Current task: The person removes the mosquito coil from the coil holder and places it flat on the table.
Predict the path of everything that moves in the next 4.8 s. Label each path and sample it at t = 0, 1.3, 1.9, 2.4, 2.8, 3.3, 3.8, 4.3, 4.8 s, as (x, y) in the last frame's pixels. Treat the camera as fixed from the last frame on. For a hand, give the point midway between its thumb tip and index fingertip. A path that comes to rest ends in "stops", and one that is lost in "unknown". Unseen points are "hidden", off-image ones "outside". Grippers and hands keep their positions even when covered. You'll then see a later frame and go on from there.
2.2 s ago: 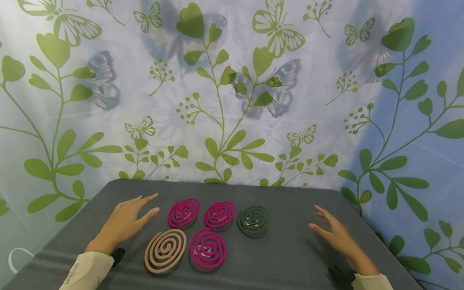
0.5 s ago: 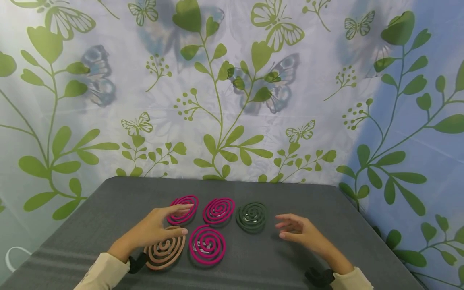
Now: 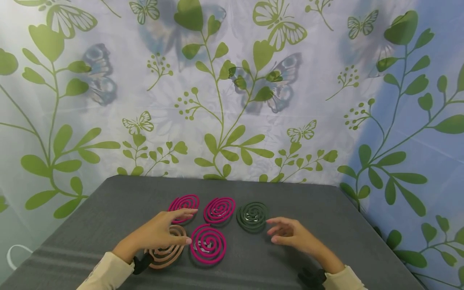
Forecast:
pink mosquito coil: (208, 244) (208, 244) (208, 244) (209, 243) (210, 241) (211, 234) (217, 226) (224, 224) (236, 229)
left hand: (199, 225) (201, 241) (202, 242) (202, 243) (203, 240) (204, 231) (210, 224) (216, 222) (227, 226)
right hand: (273, 231) (246, 241) (235, 244) (227, 244) (227, 241) (229, 233) (235, 225) (242, 223) (252, 227)

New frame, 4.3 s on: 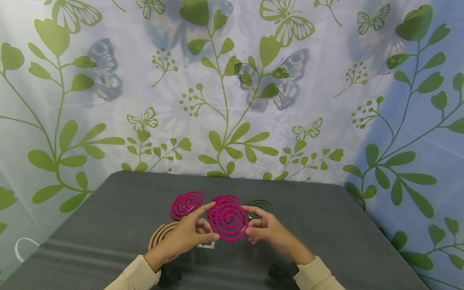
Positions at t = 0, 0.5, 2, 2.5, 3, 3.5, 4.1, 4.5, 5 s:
pink mosquito coil: (228, 222) (240, 227) (268, 220) (277, 217) (286, 217) (295, 216) (300, 218) (297, 220) (294, 221)
left hand: (220, 219) (231, 223) (260, 218) (270, 216) (279, 216) (288, 216) (290, 222) (289, 229) (287, 232)
right hand: (246, 221) (255, 225) (283, 221) (293, 218) (302, 217) (310, 218) (315, 221) (312, 222) (309, 223)

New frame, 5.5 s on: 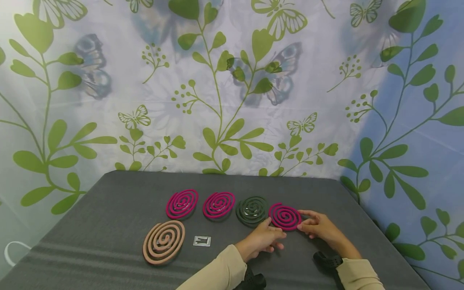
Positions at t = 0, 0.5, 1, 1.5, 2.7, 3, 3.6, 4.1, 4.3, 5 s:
left hand: (282, 228) (285, 228) (294, 235) (287, 230) (226, 224) (203, 216) (173, 206) (158, 211) (155, 215) (154, 231)
right hand: (303, 220) (302, 221) (301, 217) (294, 210) (264, 227) (253, 233) (235, 241) (222, 245) (217, 244) (201, 235)

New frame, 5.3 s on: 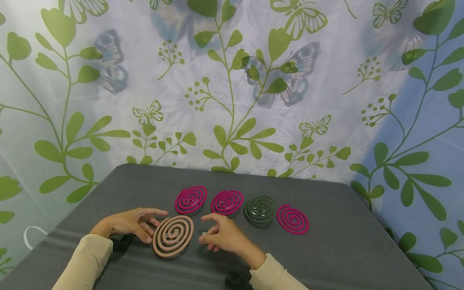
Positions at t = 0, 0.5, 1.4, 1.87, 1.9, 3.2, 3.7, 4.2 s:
tan mosquito coil: (173, 236) (173, 236) (173, 231) (176, 223) (176, 223) (211, 212) (230, 217) (248, 221)
left hand: (162, 228) (164, 229) (163, 223) (167, 216) (168, 215) (202, 205) (220, 211) (238, 216)
right hand: (202, 232) (193, 234) (190, 233) (193, 224) (194, 224) (228, 210) (246, 213) (263, 217)

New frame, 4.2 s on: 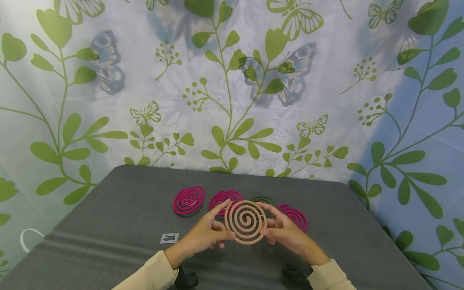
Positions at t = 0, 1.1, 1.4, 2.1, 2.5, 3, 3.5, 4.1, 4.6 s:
tan mosquito coil: (246, 222) (287, 216) (296, 217) (314, 223) (320, 223) (324, 222) stops
left hand: (236, 216) (277, 212) (286, 214) (305, 221) (310, 222) (314, 223) (315, 221) (312, 224) (313, 225)
right hand: (261, 217) (304, 211) (314, 211) (332, 219) (338, 221) (344, 223) stops

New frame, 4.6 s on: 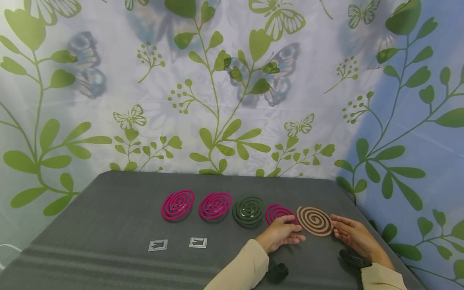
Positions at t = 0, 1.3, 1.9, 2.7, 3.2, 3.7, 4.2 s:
left hand: (303, 223) (315, 209) (301, 190) (261, 191) (245, 195) (240, 204) (240, 204)
right hand: (334, 221) (333, 202) (321, 197) (292, 204) (278, 207) (264, 204) (265, 207)

